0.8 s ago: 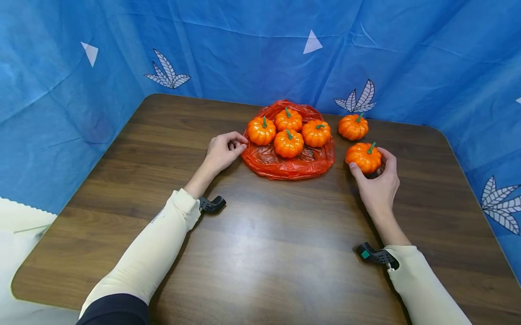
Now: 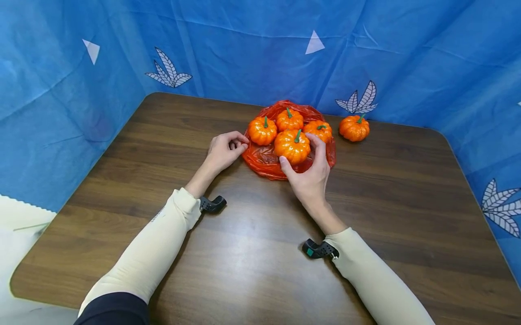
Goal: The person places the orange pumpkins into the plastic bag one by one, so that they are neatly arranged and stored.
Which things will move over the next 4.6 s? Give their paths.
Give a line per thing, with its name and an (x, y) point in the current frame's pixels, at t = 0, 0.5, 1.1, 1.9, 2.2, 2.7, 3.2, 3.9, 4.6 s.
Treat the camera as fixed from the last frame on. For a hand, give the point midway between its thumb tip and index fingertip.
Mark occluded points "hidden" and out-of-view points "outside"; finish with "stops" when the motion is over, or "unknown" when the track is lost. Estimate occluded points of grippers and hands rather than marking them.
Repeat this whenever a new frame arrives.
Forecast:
small orange pumpkin: (292, 146) (262, 146) (261, 152) stops
right hand: (295, 144) (260, 143) (259, 151) (262, 156) (267, 153) (305, 144) (356, 142) (363, 143) (362, 125)

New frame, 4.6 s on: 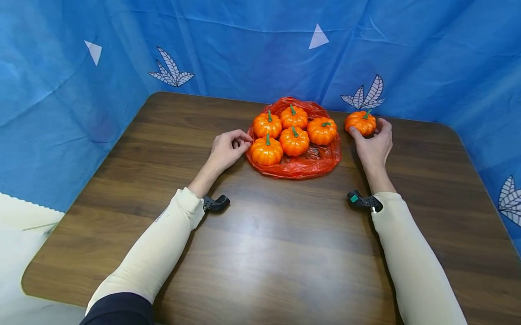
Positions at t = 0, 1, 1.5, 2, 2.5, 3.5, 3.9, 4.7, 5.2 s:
small orange pumpkin: (361, 124) (362, 127) (361, 139) (361, 156) (366, 153) (325, 152) (318, 155) stops
right hand: (368, 121) (366, 123) (366, 134) (365, 151) (369, 149) (328, 147) (321, 152) stops

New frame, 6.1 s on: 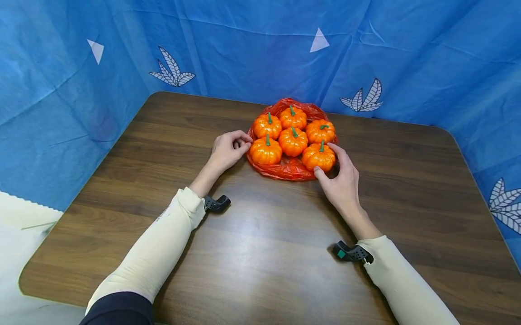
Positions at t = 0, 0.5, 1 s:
right hand: (323, 155) (332, 150) (358, 151)

